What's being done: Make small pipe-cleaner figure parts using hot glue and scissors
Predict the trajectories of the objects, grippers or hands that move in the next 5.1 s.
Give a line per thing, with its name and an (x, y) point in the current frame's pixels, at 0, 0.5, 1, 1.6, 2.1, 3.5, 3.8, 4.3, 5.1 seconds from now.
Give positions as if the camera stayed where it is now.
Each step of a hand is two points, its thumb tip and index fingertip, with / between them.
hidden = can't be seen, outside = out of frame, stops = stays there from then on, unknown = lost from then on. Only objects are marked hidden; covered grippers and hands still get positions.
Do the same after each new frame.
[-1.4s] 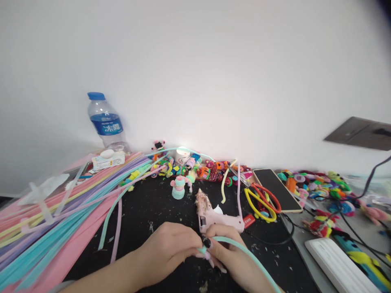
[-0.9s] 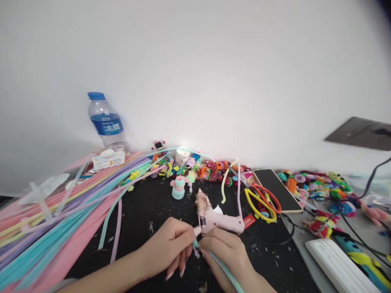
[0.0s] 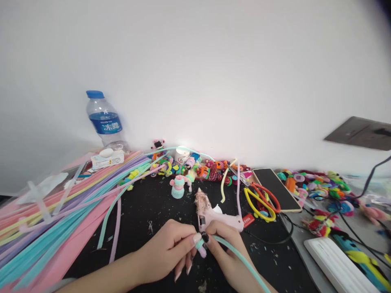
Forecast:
mint green pipe cleaner with small pink figure part: (233, 250) (236, 250) (230, 258) (239, 257) (246, 246) (247, 225) (245, 227) (245, 225) (252, 252)
left hand: (201, 235)/(195, 259) (203, 242)/(198, 259) (197, 220)/(189, 261) (202, 230)/(191, 256) (199, 217)/(190, 238) (198, 232)/(195, 249) (199, 239)/(194, 254) (198, 228)/(197, 241) (200, 221)/(192, 243)
right hand: (204, 233)/(208, 250) (207, 236)/(209, 252) (210, 240)/(207, 253) (207, 237)/(207, 251) (206, 224)/(203, 232) (204, 226)/(205, 235) (204, 230)/(206, 242) (207, 225)/(207, 236) (201, 234)/(201, 246)

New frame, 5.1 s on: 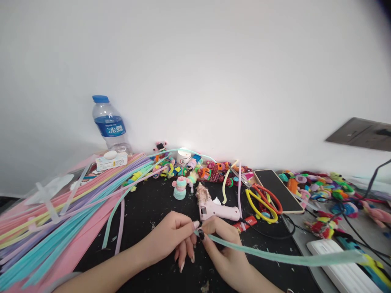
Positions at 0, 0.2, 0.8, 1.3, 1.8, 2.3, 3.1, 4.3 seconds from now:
mint green pipe cleaner with small pink figure part: (254, 252) (253, 236) (245, 220) (250, 223) (251, 225) (244, 244) (251, 211) (254, 229)
left hand: (202, 221)/(194, 244) (201, 222)/(195, 244) (200, 225)/(198, 251) (203, 233)/(198, 251) (196, 221)/(193, 244) (200, 223)/(190, 245) (203, 234)/(197, 250) (200, 222)/(191, 247)
right hand: (203, 234)/(203, 246) (204, 231)/(204, 241) (205, 224)/(208, 235) (206, 225)/(210, 238) (208, 223)/(210, 236) (205, 229)/(206, 242) (204, 225)/(210, 237) (202, 228)/(206, 245)

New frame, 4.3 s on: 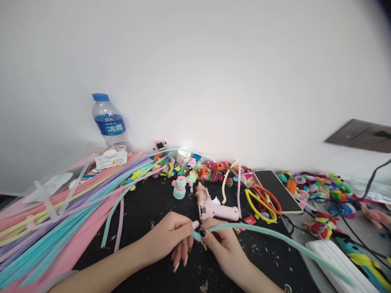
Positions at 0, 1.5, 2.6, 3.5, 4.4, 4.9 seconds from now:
mint green pipe cleaner with small pink figure part: (254, 229) (216, 199) (242, 249) (245, 249) (245, 249) (244, 243)
left hand: (200, 222)/(190, 246) (205, 250)/(200, 260) (199, 217)/(197, 227) (196, 221)/(200, 218) (197, 219)/(202, 219) (197, 217)/(202, 223)

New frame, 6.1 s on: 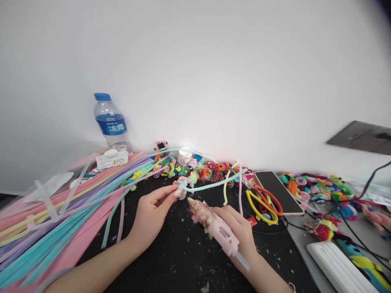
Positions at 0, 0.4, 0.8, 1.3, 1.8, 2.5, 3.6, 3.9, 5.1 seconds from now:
mint green pipe cleaner with small pink figure part: (213, 186) (220, 200) (221, 196) (221, 198) (220, 202) (207, 175) (245, 247) (246, 248) (228, 212)
pink hot glue gun: (218, 228) (219, 225) (220, 224) (220, 225) (219, 227) (208, 214) stops
left hand: (179, 192)/(180, 186) (183, 201)/(186, 195) (184, 202)/(186, 196) (185, 203)/(188, 197) (187, 204)/(190, 200) (174, 185)/(175, 181) (195, 219)/(202, 221) (195, 223)/(204, 226) (202, 246)/(206, 252)
right hand: (214, 222)/(209, 213) (215, 224)/(211, 220) (214, 223)/(211, 223) (214, 224)/(211, 223) (214, 223)/(209, 220) (220, 222)/(211, 202) (215, 235)/(208, 236) (216, 236)/(207, 235) (208, 235)/(210, 243)

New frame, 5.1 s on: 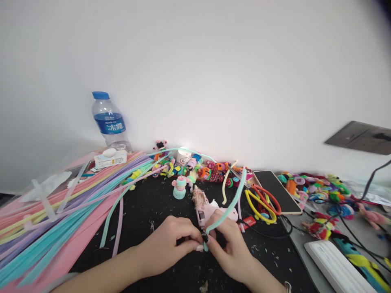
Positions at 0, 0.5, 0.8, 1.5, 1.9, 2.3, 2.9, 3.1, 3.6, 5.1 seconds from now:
mint green pipe cleaner with small pink figure part: (227, 212) (229, 204) (248, 227) (241, 214) (252, 242) (247, 230) (243, 257) (241, 258) (253, 254) (214, 186)
left hand: (201, 245)/(204, 251) (203, 239)/(206, 244) (203, 236)/(209, 240) (200, 237)/(203, 248) (199, 240)/(203, 250) (201, 240)/(204, 251) (204, 242)/(206, 250) (204, 241)/(204, 249) (203, 240)/(205, 245) (187, 208)/(189, 212)
right hand: (207, 234)/(209, 242) (209, 224)/(210, 234) (212, 222)/(210, 230) (208, 225)/(209, 236) (207, 231)/(211, 247) (206, 227)/(209, 243) (206, 229)/(209, 246) (206, 231)/(207, 247) (207, 229)/(207, 244) (264, 204)/(262, 192)

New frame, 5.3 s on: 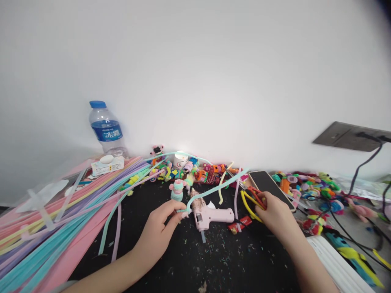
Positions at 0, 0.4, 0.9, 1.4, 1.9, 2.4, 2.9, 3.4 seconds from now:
mint green pipe cleaner with small pink figure part: (214, 190) (198, 180) (197, 179) (217, 191) (239, 221) (241, 225) stops
scissors with red and yellow handles: (251, 199) (262, 203) (271, 210) (249, 225) (239, 240) stops
left hand: (184, 212)/(187, 214) (177, 204)/(181, 207) (174, 201)/(178, 203) (175, 207)/(184, 209) (182, 218)/(192, 222) (184, 220)/(192, 223) (183, 219)/(192, 223) (181, 217)/(189, 223)
right hand: (260, 206)/(258, 199) (272, 212)/(277, 214) (266, 214)/(274, 217) (248, 230)/(249, 229) (245, 250)/(235, 237) (243, 253)/(233, 243) (242, 252)/(234, 243) (241, 251)/(236, 245)

